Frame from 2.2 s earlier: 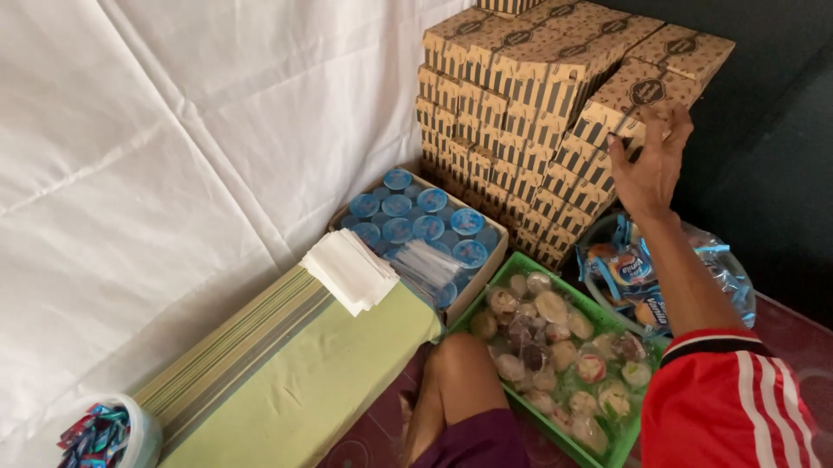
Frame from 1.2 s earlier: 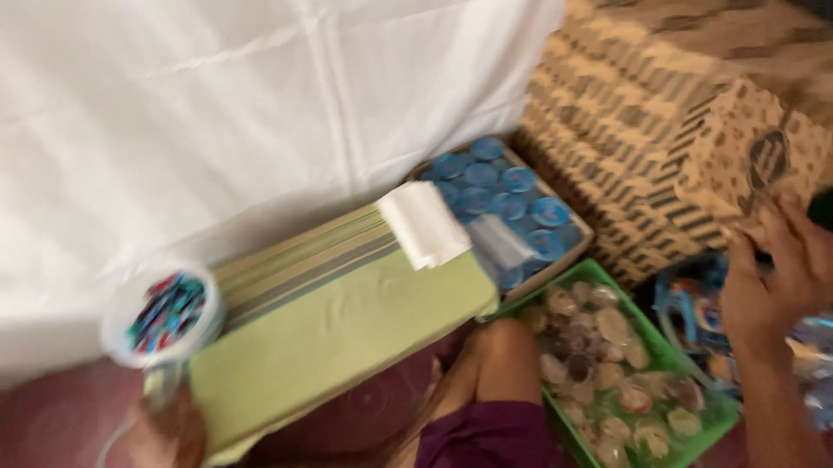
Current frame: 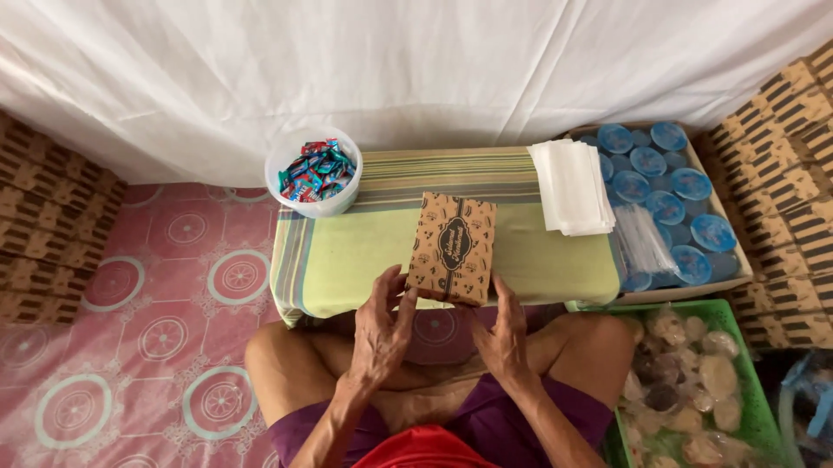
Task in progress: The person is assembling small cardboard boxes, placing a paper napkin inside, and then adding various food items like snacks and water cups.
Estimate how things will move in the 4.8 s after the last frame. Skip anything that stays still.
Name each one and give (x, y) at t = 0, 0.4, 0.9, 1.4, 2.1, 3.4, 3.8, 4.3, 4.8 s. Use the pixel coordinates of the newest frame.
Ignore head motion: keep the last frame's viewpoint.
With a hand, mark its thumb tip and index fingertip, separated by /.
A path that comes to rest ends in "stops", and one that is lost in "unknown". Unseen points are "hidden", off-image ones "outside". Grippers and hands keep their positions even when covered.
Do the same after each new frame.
patterned cardboard snack box: (453, 247) (455, 247) (453, 239) (456, 237) (450, 238) (447, 215) (438, 207) stops
white paper napkin: (573, 186) (573, 186) (573, 186) (573, 186) (573, 186) (573, 186) (573, 186) (573, 174) (585, 173)
left hand: (411, 291)/(399, 264) (433, 312)/(410, 269) (438, 297)/(420, 259) (434, 292)/(406, 250) (439, 283)/(403, 256) (392, 181)/(396, 229) (371, 206)/(380, 207) (380, 226)/(381, 214) (381, 228)/(382, 216)
right hand: (463, 308)/(492, 273) (463, 310)/(486, 273) (463, 310)/(482, 275) (459, 312)/(473, 277) (463, 310)/(468, 284) (409, 289)/(409, 284) (533, 238)/(529, 230) (553, 203)/(566, 199) (586, 193)/(586, 194)

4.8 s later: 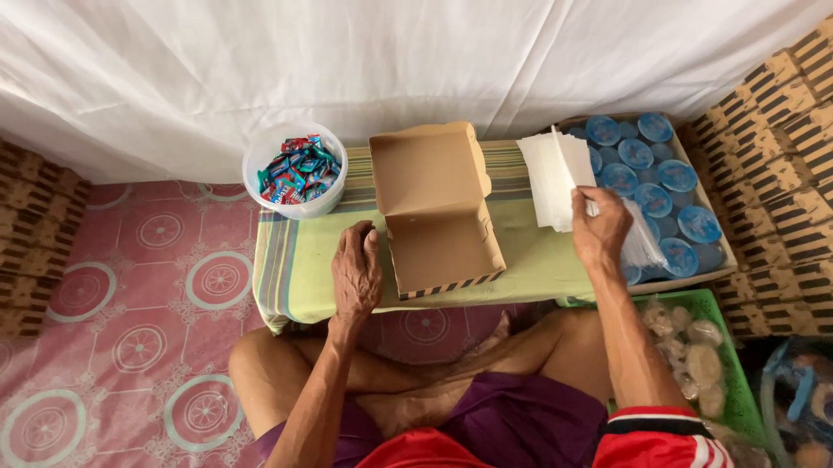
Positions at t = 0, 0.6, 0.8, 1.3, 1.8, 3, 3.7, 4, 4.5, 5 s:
white paper napkin: (573, 173) (616, 163) (585, 175) (416, 261) (419, 276) (423, 282) (426, 280) (424, 275) (446, 250) (430, 242)
left hand: (372, 234)/(372, 221) (360, 231)/(365, 226) (357, 247)/(371, 239) (424, 264)/(432, 250) (421, 281)/(429, 257) (425, 294)/(427, 289) (422, 298)/(425, 298) (419, 295)/(419, 298) (351, 240)/(388, 244) (396, 234)/(389, 242)
right hand: (575, 193)/(574, 194) (636, 181)/(638, 175) (598, 209)/(607, 202) (460, 306)/(470, 298) (469, 308)/(467, 306) (471, 314)/(462, 292) (464, 321)/(468, 299) (470, 318)/(479, 290) (490, 251)/(510, 224) (483, 259)/(459, 254)

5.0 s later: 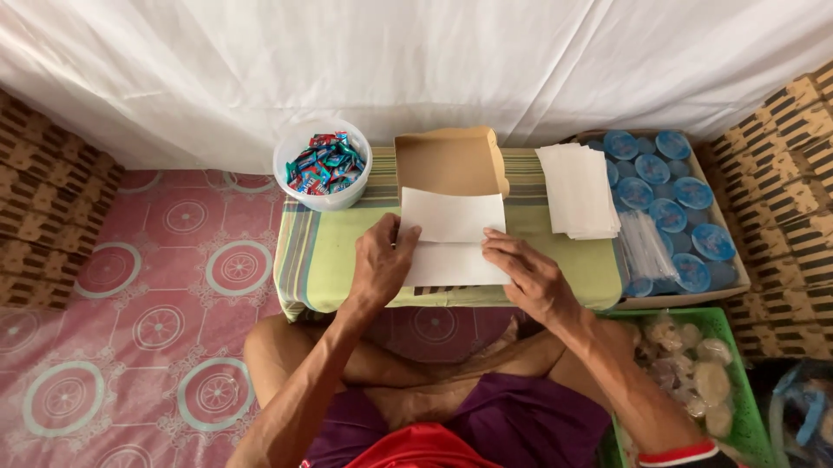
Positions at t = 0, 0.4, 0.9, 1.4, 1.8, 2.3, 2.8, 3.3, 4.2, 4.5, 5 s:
left hand: (418, 229)/(411, 237) (426, 234)/(420, 219) (417, 247)/(430, 202) (420, 247)/(433, 231) (420, 246)/(427, 233) (446, 226)/(437, 228) (442, 241)/(443, 237) (433, 255)/(441, 231) (434, 246)/(428, 241) (437, 258)/(427, 237) (448, 244)/(441, 237)
right hand: (503, 259)/(481, 251) (512, 253)/(484, 238) (501, 243)/(479, 245) (493, 244)/(463, 248) (496, 239)/(472, 253) (503, 250)/(499, 260) (467, 249)/(459, 236) (468, 254)/(465, 239) (465, 245)/(463, 238) (469, 246)/(470, 243) (466, 249)/(468, 246)

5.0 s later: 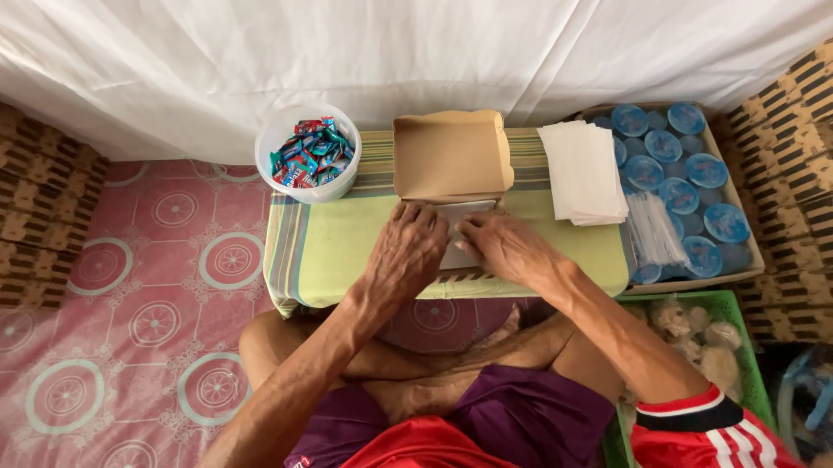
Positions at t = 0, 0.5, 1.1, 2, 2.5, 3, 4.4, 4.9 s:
white paper napkin: (453, 238) (452, 228) (444, 236) (446, 231) (459, 233) (473, 234) stops
sealed water cup with blue lid: (700, 257) (700, 257) (700, 257) (700, 257) (700, 257) (700, 257) (700, 257) (725, 263)
left hand: (446, 239)/(439, 231) (443, 258)/(428, 246) (419, 253)/(422, 228) (396, 249)/(386, 227) (392, 244)/(387, 227) (397, 246)/(396, 230) stops
right hand: (465, 243)/(467, 239) (461, 259)/(457, 242) (460, 242)/(461, 232) (424, 269)/(436, 253) (430, 289)/(436, 249) (444, 287)/(440, 278) (701, 281)/(708, 239) (709, 289)/(698, 250)

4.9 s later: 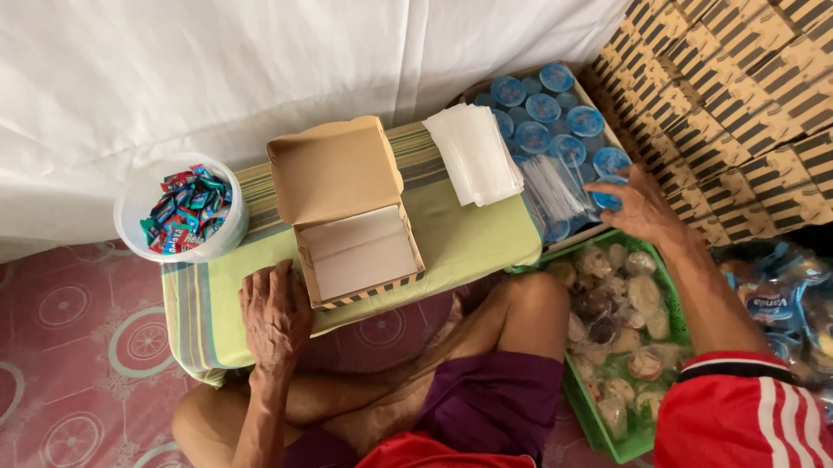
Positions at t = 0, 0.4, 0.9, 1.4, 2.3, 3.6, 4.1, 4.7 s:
sealed water cup with blue lid: (608, 195) (614, 191) (638, 161) (441, 217) (378, 260) (386, 253) (384, 258) (395, 251)
left hand: (296, 281)/(291, 261) (293, 279)/(289, 262) (290, 279)/(285, 261) (252, 279)/(258, 264) (355, 251)/(349, 231) (388, 245)/(364, 235) (372, 248)/(350, 234) (397, 249)/(370, 229)
right hand: (605, 221)/(586, 189) (610, 211)/(596, 177) (650, 191)/(654, 142) (460, 252)/(474, 214) (377, 298)/(377, 285) (429, 273)/(427, 248) (598, 194)/(602, 186) (586, 193)/(588, 187)

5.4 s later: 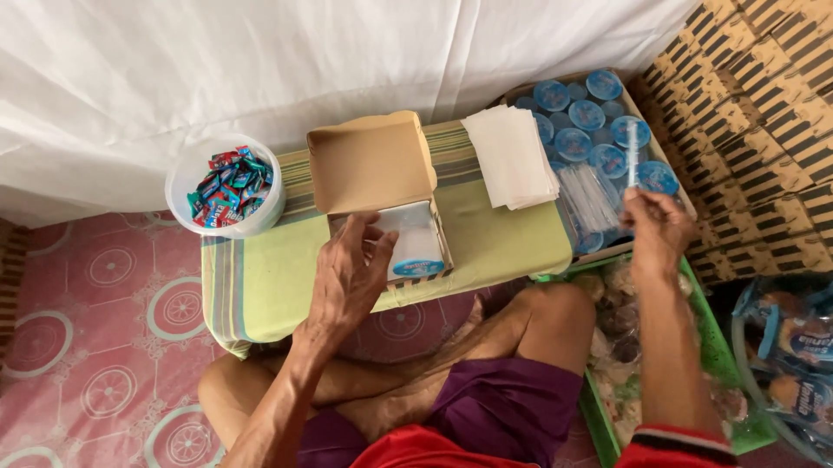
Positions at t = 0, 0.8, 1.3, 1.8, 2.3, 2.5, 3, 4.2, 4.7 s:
wrapped plastic straw: (633, 159) (432, 234) (432, 231) (433, 237) hidden hidden hidden hidden hidden
left hand: (394, 239)/(380, 221) (404, 256)/(397, 246) (407, 265)/(393, 266) (405, 266)/(390, 271) (406, 269)/(390, 273) (402, 270)/(389, 272) (412, 270)/(399, 273) unknown
right hand: (626, 199)/(632, 192) (448, 264)/(449, 256) (441, 252)/(445, 248) (434, 254)/(441, 257) (436, 273)/(438, 248) (465, 280)/(464, 257) (458, 287)/(455, 268) outside (811, 348)/outside

